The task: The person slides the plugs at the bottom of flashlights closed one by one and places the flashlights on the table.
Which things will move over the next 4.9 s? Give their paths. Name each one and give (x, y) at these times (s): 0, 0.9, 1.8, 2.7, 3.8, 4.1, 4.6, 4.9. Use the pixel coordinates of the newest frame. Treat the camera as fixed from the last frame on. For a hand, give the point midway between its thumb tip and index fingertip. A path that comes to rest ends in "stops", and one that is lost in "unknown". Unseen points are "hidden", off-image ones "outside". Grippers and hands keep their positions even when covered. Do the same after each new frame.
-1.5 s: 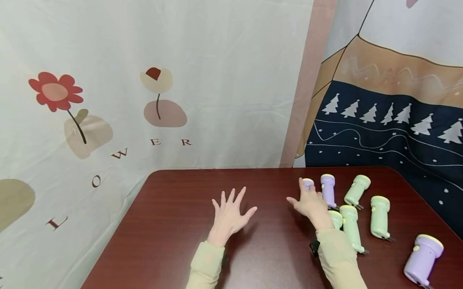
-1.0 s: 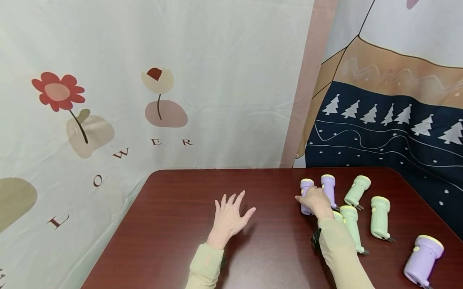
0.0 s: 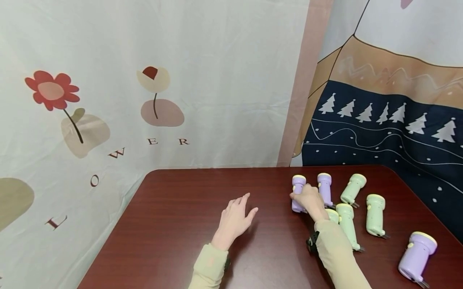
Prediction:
purple flashlight: (299, 193) (287, 195) (278, 196) stops
left hand: (247, 201) (264, 207) (269, 212) (267, 213) (265, 209) stops
right hand: (293, 195) (281, 196) (271, 195) stops

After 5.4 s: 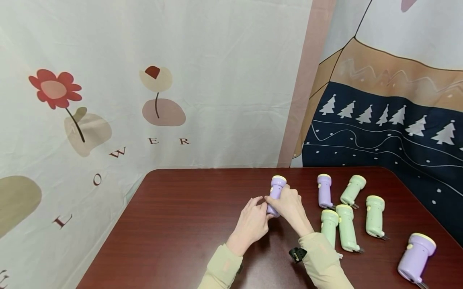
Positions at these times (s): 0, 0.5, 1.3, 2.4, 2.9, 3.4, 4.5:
purple flashlight: (276, 196) (275, 197) (274, 196) (255, 195) (232, 199) (216, 207) (211, 209)
left hand: (263, 211) (262, 212) (262, 210) (223, 195) (196, 193) (190, 194) (209, 203)
right hand: (269, 196) (269, 196) (267, 195) (247, 195) (223, 199) (208, 206) (230, 193)

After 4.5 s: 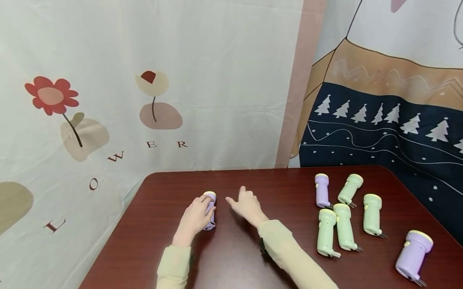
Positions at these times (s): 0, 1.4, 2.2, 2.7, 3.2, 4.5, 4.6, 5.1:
purple flashlight: (322, 190) (322, 190) (322, 190) (320, 190) (313, 187) (292, 186) (291, 187) (284, 188)
right hand: (227, 195) (315, 184) (317, 188) (314, 189) (305, 187) (286, 184) (285, 184) (278, 185)

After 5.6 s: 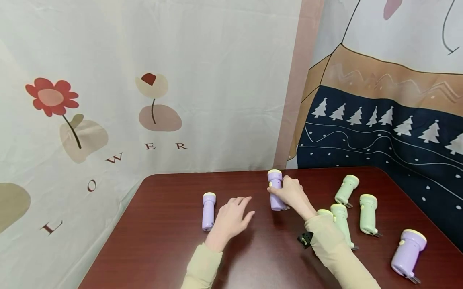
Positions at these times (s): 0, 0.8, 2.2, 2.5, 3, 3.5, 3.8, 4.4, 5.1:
left hand: (245, 205) (262, 208) (262, 208) stops

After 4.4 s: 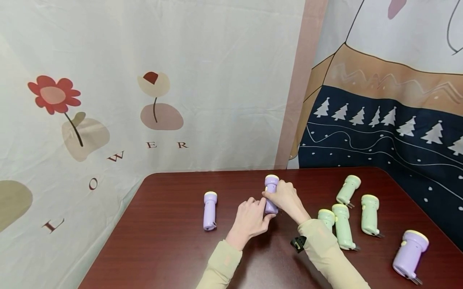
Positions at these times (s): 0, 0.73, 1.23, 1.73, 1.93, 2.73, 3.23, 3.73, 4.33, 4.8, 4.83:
purple flashlight: (271, 194) (272, 196) (273, 197) (273, 197) (272, 198) (265, 201) (253, 206) (238, 208) (228, 210) stops
left hand: (262, 210) (262, 211) (261, 211) (260, 212) (260, 213) (234, 204) (211, 204) (208, 208) (210, 207) stops
right hand: (264, 192) (265, 192) (266, 193) (265, 194) (264, 194) (258, 198) (245, 203) (229, 206) (220, 207) stops

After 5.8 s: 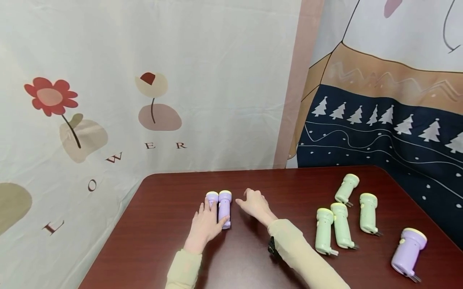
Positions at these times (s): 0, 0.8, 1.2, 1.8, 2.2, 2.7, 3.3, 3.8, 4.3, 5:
green flashlight: (347, 189) (347, 189) (347, 189) (347, 189) (347, 189) (346, 189) (346, 189) (346, 189) (346, 187) (336, 180)
right hand: (235, 199) (283, 182) (317, 182) (338, 189) (340, 190) (339, 189) (339, 190) (338, 191) (337, 190) (329, 182)

